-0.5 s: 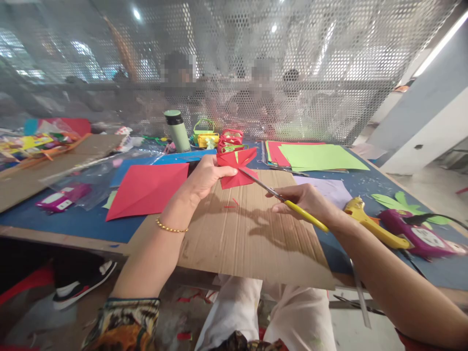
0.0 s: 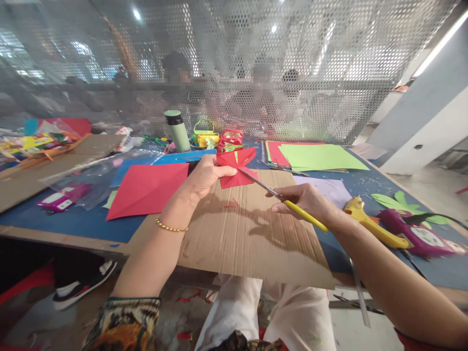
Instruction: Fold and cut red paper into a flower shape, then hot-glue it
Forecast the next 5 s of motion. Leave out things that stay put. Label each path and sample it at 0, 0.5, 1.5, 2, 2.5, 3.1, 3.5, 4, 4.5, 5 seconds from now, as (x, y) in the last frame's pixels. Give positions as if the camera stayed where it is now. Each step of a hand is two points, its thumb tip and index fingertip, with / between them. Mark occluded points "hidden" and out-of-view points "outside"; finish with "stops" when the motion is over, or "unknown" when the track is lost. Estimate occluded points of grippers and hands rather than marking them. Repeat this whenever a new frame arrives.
red paper flower cutout: (237, 166) (222, 149) (234, 157) stops
left hand: (239, 172)/(234, 169) (226, 153)/(217, 152) (239, 160)/(234, 156) stops

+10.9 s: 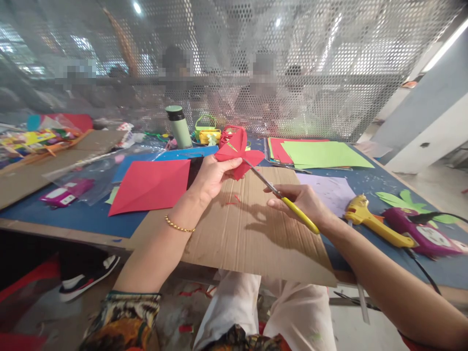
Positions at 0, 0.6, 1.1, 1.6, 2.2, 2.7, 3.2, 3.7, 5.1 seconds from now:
left hand: (247, 160)/(241, 155) (248, 161)/(243, 155) (248, 162)/(243, 157) (248, 161)/(244, 156) (247, 162)/(242, 158) (245, 161)/(242, 158) (235, 159)/(231, 155) (235, 167)/(232, 162) (236, 169)/(229, 171)
right hand: (260, 201)/(262, 195) (259, 202)/(262, 197) (260, 201)/(262, 197) (260, 198)/(261, 201) (259, 200)/(260, 200) (259, 200)/(260, 200) (265, 202)/(266, 201) (267, 208)/(266, 203) (268, 212)/(262, 206)

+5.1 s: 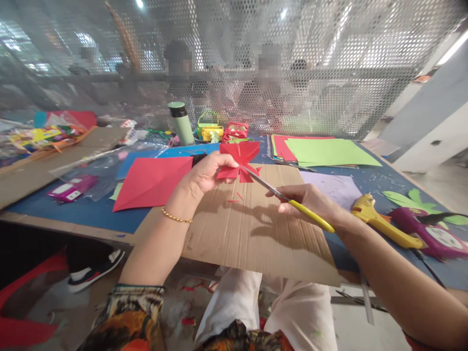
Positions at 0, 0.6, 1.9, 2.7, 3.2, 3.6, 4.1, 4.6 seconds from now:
red paper flower cutout: (238, 160) (238, 160) (239, 162) (237, 153) (266, 165) (280, 171) (280, 174) (248, 146)
yellow-handled scissors: (286, 200) (287, 200) (288, 200) (296, 187) (310, 173) (316, 171) (313, 172) (310, 173)
left hand: (239, 166)/(232, 168) (238, 166)/(226, 169) (239, 169)/(230, 171) (238, 161)/(230, 162) (277, 170)/(271, 170) (288, 178)/(279, 177) (286, 178)/(278, 175) (249, 150)/(244, 152)
right hand: (271, 210)/(265, 204) (271, 208)/(272, 209) (271, 209)/(269, 205) (276, 197)/(277, 192) (281, 178)/(289, 163) (289, 175)/(294, 162) (286, 180)/(287, 165) (286, 176)/(288, 175)

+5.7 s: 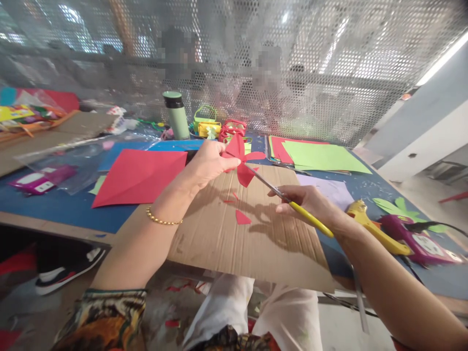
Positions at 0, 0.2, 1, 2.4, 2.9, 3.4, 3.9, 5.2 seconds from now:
red paper flower cutout: (241, 158) (241, 158) (241, 160) (241, 160) (242, 161) (242, 160) (243, 161) (231, 145)
left hand: (239, 165)/(230, 164) (238, 164)/(228, 166) (238, 164)/(228, 166) (240, 165)/(233, 165) (242, 166)/(239, 165) (244, 167)/(240, 163) (244, 167)/(240, 164) (232, 149)/(227, 149)

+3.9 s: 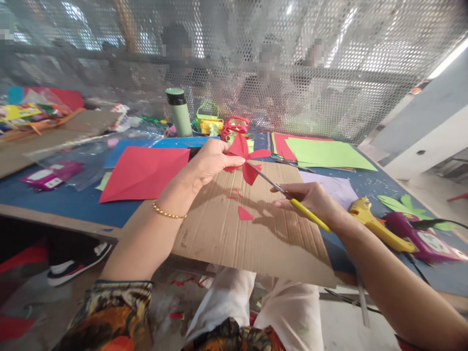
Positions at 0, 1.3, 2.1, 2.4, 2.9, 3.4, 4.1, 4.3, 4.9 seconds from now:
red paper flower cutout: (245, 157) (234, 142) (241, 149) stops
left hand: (247, 163)/(242, 160) (234, 145)/(229, 145) (245, 151)/(239, 153) (245, 153)/(237, 155) (246, 153)/(238, 154) (246, 153)/(239, 154) (246, 153)/(238, 154) (247, 154)/(241, 155) (249, 156)/(241, 155)

